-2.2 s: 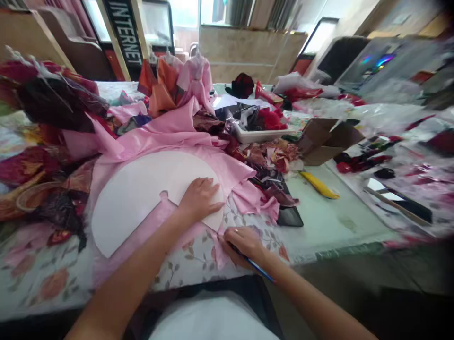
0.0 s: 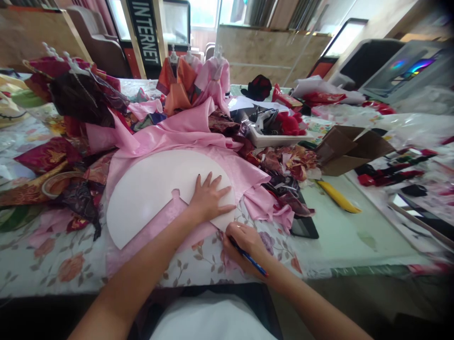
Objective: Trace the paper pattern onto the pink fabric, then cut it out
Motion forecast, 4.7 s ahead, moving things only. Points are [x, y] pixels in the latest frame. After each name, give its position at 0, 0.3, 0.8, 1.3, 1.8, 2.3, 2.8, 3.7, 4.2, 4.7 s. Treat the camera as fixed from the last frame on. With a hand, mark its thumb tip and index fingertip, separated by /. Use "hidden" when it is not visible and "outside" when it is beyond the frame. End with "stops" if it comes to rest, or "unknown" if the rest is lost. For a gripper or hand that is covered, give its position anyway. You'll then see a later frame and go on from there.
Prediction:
blue pen: [245, 255] [256, 261] [261, 260] [250, 255] [262, 254] [237, 216] [232, 211] [189, 207] [193, 208] [211, 219]
right hand: [228, 233]/[230, 244] [235, 238]/[239, 250] [239, 240]/[244, 249] [229, 234]/[231, 242] [235, 238]/[240, 248] [214, 217]/[219, 223] [214, 214]/[219, 219] [181, 202]/[182, 207] [185, 203]/[188, 209] [197, 213]/[201, 220]

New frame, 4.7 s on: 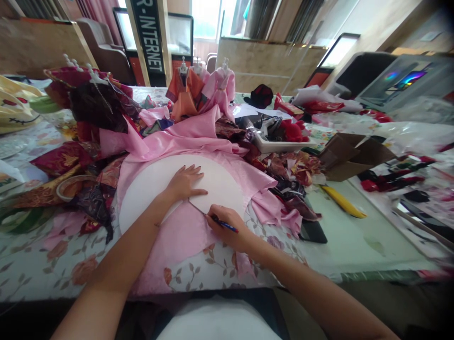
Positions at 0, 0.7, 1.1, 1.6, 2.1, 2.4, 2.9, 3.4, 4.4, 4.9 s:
blue pen: [222, 223] [243, 234] [255, 243] [265, 248] [218, 229] [202, 221] [221, 240] [250, 266] [275, 250] [218, 163]
right hand: [209, 217]/[212, 224] [222, 226]/[228, 234] [232, 233]/[237, 242] [238, 237]/[243, 246] [207, 221]/[203, 221] [197, 226]/[195, 219] [221, 239]/[214, 237] [237, 250]/[237, 258] [251, 238]/[251, 242] [205, 158]/[205, 154]

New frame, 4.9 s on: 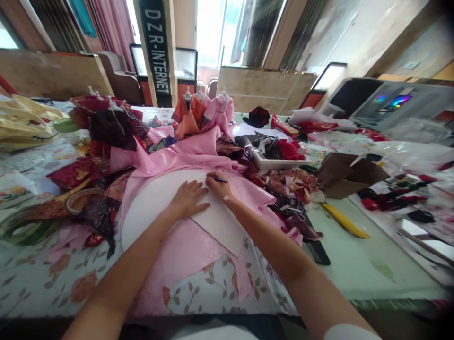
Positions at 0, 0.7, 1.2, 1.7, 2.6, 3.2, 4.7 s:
blue pen: [218, 179] [213, 170] [212, 160] [220, 165] [237, 176] [251, 190] [229, 196]
left hand: [209, 205]/[208, 191] [208, 187]/[205, 179] [209, 187]/[204, 176] [214, 188]/[206, 178] [218, 193]/[205, 179] [217, 193]/[205, 179] [198, 187]/[202, 178]
right hand: [206, 174]/[206, 171] [203, 167]/[205, 165] [200, 164]/[202, 162] unknown

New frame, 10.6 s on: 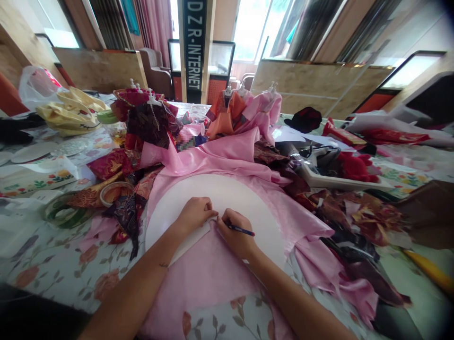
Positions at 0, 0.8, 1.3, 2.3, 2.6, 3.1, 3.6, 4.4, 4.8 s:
blue pen: [238, 229] [241, 225] [245, 226] [224, 205] [226, 205] [226, 207] [223, 207] [223, 221] [241, 230]
right hand: [222, 219]/[228, 227] [223, 223]/[230, 229] [221, 216]/[224, 223] [215, 220]/[218, 228] [216, 219]/[219, 227] [217, 218]/[216, 225] [216, 218]/[217, 226] [216, 228]/[218, 238] [225, 234]/[222, 240]

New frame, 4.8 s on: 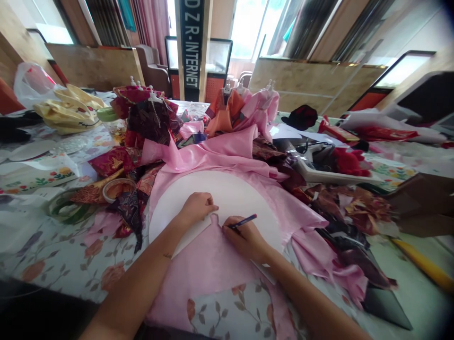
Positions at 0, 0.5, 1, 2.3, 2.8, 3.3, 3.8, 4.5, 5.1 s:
blue pen: [240, 222] [242, 219] [230, 248] [217, 263] [211, 270] [215, 267] [221, 258] [213, 268] [185, 275]
left hand: [219, 207]/[213, 210] [202, 223]/[213, 208] unknown
right hand: [225, 226]/[223, 232] [225, 223]/[224, 228] [214, 234]/[213, 238] [202, 249]/[204, 258] [197, 255]/[199, 264] [200, 250]/[203, 259] [208, 242]/[211, 250] [196, 260]/[196, 268] [168, 277]/[164, 281]

